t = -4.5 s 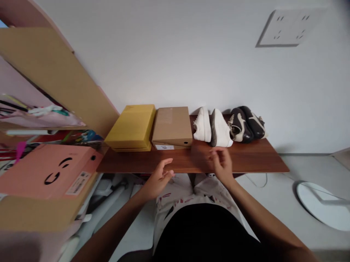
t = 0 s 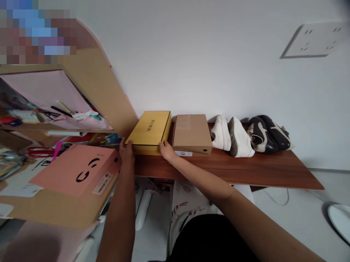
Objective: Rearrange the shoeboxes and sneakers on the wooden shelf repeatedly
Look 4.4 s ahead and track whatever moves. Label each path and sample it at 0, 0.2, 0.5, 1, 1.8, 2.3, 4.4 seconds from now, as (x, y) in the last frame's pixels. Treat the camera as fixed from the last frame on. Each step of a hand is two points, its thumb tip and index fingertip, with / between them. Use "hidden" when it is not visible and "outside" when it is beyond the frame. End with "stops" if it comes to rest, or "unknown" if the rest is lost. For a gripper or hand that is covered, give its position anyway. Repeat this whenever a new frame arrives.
brown cardboard shoebox: (192, 134) (192, 134) (192, 134) (191, 134) (187, 126) (188, 129) (188, 132)
right hand: (159, 144)/(158, 142) (165, 145)/(166, 139) (206, 133)/(205, 126) (201, 134)/(207, 127) unknown

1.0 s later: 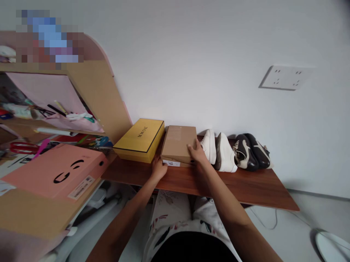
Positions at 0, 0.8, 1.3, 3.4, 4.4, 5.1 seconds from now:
brown cardboard shoebox: (179, 145) (174, 137) (176, 140) stops
white sneaker: (225, 154) (225, 154) (225, 154) (225, 154) (227, 150) (220, 147)
left hand: (165, 165)/(168, 161) (164, 138)/(165, 136) (164, 138)/(169, 138) (164, 147)/(159, 143) (215, 159)/(208, 151) (208, 163)/(210, 155)

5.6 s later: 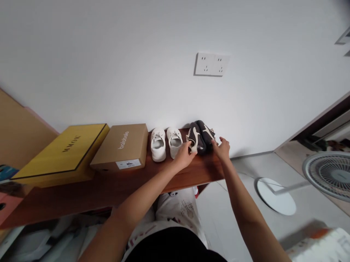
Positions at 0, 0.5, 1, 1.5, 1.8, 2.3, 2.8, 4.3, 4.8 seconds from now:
yellow shoebox: (66, 153) (66, 153) (66, 153) (66, 153) (66, 153) (68, 152) (38, 143) (67, 154) (67, 154)
left hand: (194, 153)/(191, 143) (204, 151)/(200, 144) (201, 153)/(201, 146) (199, 153)/(197, 144) (153, 167)/(151, 160) (48, 173)/(51, 177) (50, 171)/(33, 173) (135, 166)/(133, 158) (159, 149)/(157, 151)
right hand: (211, 141)/(214, 140) (209, 146)/(210, 141) (206, 149)/(207, 145) (203, 146)/(204, 141) (178, 158)/(177, 153) (125, 160)/(127, 166) (110, 153)/(127, 148) (162, 158)/(169, 148) (183, 151)/(188, 151)

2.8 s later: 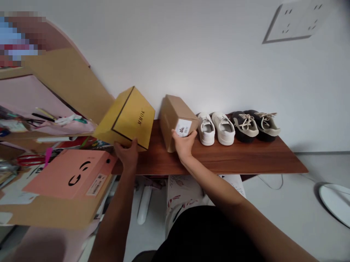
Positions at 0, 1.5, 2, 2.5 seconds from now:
yellow shoebox: (127, 119) (141, 129) stops
white sneaker: (206, 128) (206, 128) (212, 124) (213, 127)
white sneaker: (223, 128) (223, 128) (230, 125) (232, 129)
left hand: (135, 140)/(126, 140) (192, 144)/(189, 137) (209, 132)/(206, 134) (221, 149)/(213, 140)
right hand: (173, 131)/(184, 128) (215, 140)/(222, 131) (237, 136)/(239, 136) (261, 143)/(265, 141)

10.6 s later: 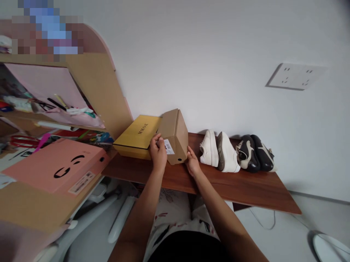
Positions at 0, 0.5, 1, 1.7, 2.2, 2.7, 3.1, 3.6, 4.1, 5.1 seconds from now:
brown cardboard shoebox: (173, 135) (179, 136) (183, 136) (178, 137) stops
left hand: (160, 139)/(160, 136) (173, 141)/(170, 136) (168, 152)/(168, 151) (163, 144)/(161, 143) (164, 144)/(161, 143) (163, 145)/(159, 143) (198, 164)/(193, 153) (215, 162)/(207, 156) (210, 163)/(210, 155) (210, 162)/(211, 154)
right hand: (188, 151)/(188, 146) (189, 142)/(186, 138) (197, 137)/(200, 129) unknown

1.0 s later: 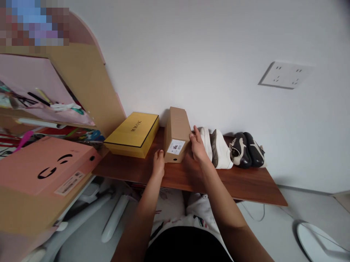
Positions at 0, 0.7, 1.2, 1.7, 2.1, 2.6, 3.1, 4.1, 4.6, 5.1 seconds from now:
left hand: (162, 150)/(162, 149) (157, 142)/(155, 141) (158, 142)/(155, 140) (157, 142)/(153, 141) (192, 161)/(187, 151) (209, 159)/(202, 153) (204, 160)/(205, 152) (204, 159)/(205, 151) (243, 161)/(236, 147) (248, 164)/(242, 155)

